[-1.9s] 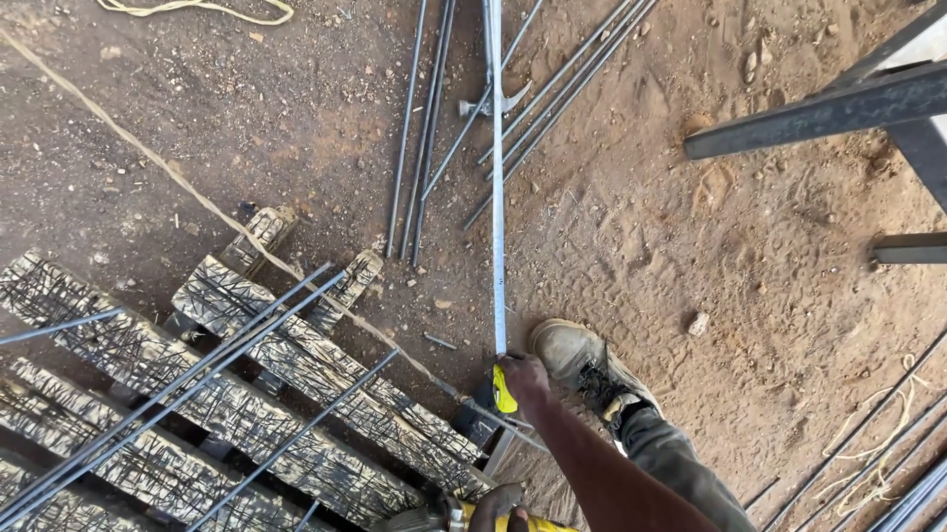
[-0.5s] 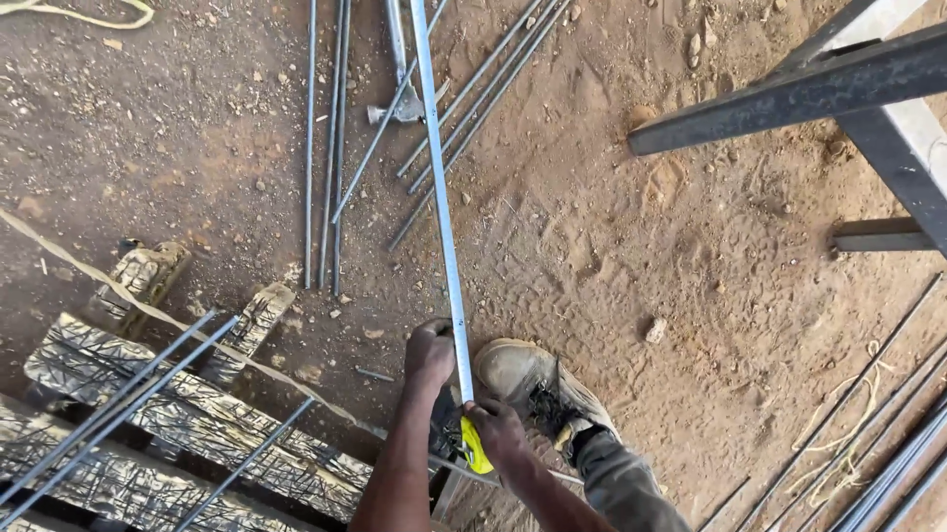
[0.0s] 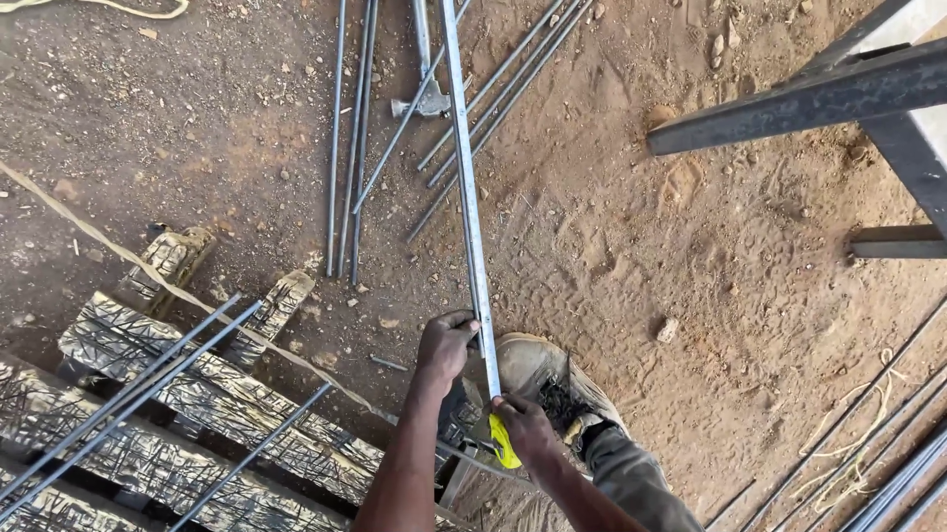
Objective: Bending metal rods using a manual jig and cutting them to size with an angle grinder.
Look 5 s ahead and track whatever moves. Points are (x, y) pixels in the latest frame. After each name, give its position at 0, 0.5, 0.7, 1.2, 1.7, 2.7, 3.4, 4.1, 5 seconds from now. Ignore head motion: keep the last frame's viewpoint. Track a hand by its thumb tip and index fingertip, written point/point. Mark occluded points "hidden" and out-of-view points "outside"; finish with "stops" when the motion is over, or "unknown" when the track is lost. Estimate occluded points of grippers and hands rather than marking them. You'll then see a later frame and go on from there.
yellow tape measure: (503, 439) (508, 446) (516, 449) (516, 407) (515, 406) (514, 396) (513, 425) (520, 417) (549, 443)
long steel rod: (460, 177) (461, 175) (457, 158) (457, 122) (448, 120) (457, 131) (461, 155) (452, 149) (442, 180)
left hand: (477, 326)/(480, 315) (473, 325)/(479, 315) (473, 329)/(476, 317) (483, 333)/(484, 320) (477, 337)/(478, 327) (484, 353)/(463, 326) (486, 350)/(485, 334) (470, 329)/(482, 325) outside
right hand: (494, 401)/(488, 420) (498, 411)/(495, 430) (508, 411)/(509, 433) (508, 367)/(498, 382) (508, 365)/(509, 389) (499, 355)/(489, 368) (505, 382)/(508, 411) (521, 381)/(508, 386) (525, 403)/(524, 407)

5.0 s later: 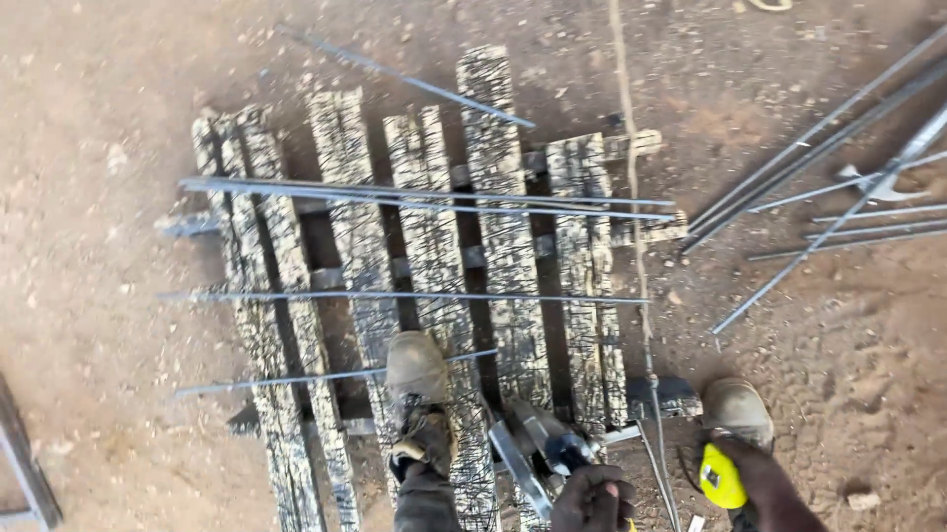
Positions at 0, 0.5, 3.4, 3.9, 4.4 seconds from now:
yellow tape measure: (721, 477) (618, 409) (540, 152) stops
pair of steel rods: (407, 296) (407, 296) (387, 287) stops
left hand: (609, 481)/(621, 477) (589, 447)/(595, 432) unknown
right hand: (714, 435)/(703, 437) (585, 386)/(591, 375) (452, 284)/(438, 279) (449, 289)/(433, 284) (459, 290)/(433, 279)

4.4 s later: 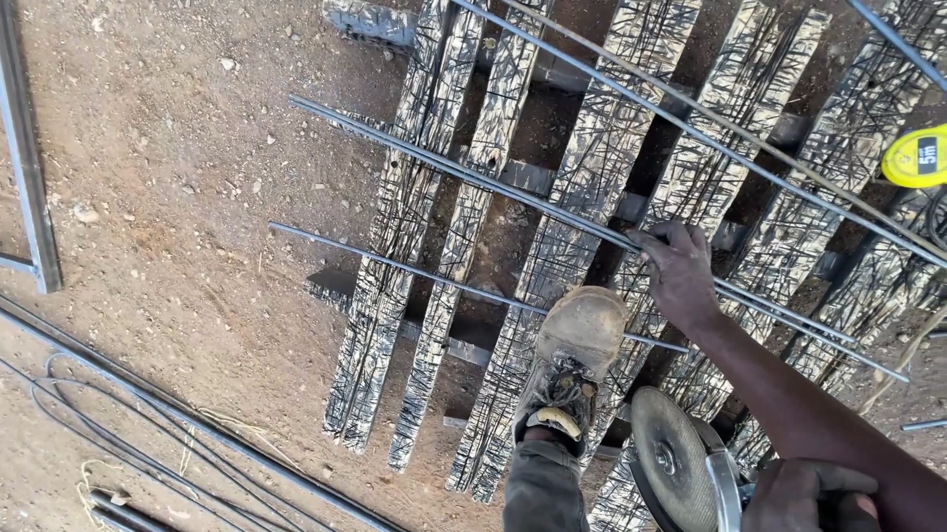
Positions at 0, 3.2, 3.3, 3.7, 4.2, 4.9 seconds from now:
yellow angle grinder: hidden outside outside (871, 507) (861, 513) outside
pair of steel rods: (595, 229) (523, 209) stops

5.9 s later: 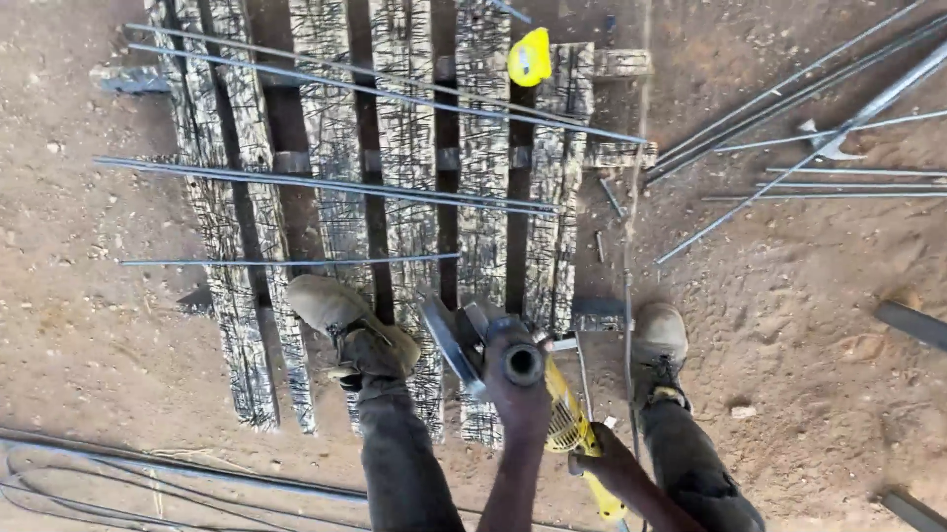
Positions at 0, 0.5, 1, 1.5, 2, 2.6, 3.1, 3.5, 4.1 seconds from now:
yellow angle grinder: (545, 392) (485, 346) (509, 351) (488, 344) (492, 343) (489, 342) (486, 343) (493, 348) (498, 346)
power cord: (632, 214) (649, 240) (651, 225) (649, 174) (616, 177) (607, 185) (598, 199) (606, 211) (634, 208)
left hand: (546, 345)/(533, 343) (520, 315)/(514, 320) (521, 342)/(505, 306) (535, 397)/(546, 386) (580, 417)/(591, 403) (579, 414)/(587, 393) (568, 419)/(581, 410) (571, 431)/(578, 425) (558, 440)/(571, 439)
right hand: (574, 457)/(580, 432) (592, 450)/(591, 440) (606, 407)/(599, 386) (610, 299)/(600, 265) (484, 164)/(486, 149) (473, 193)/(469, 177) (452, 245)/(451, 245) (467, 250)/(463, 251) (478, 227)/(475, 226)

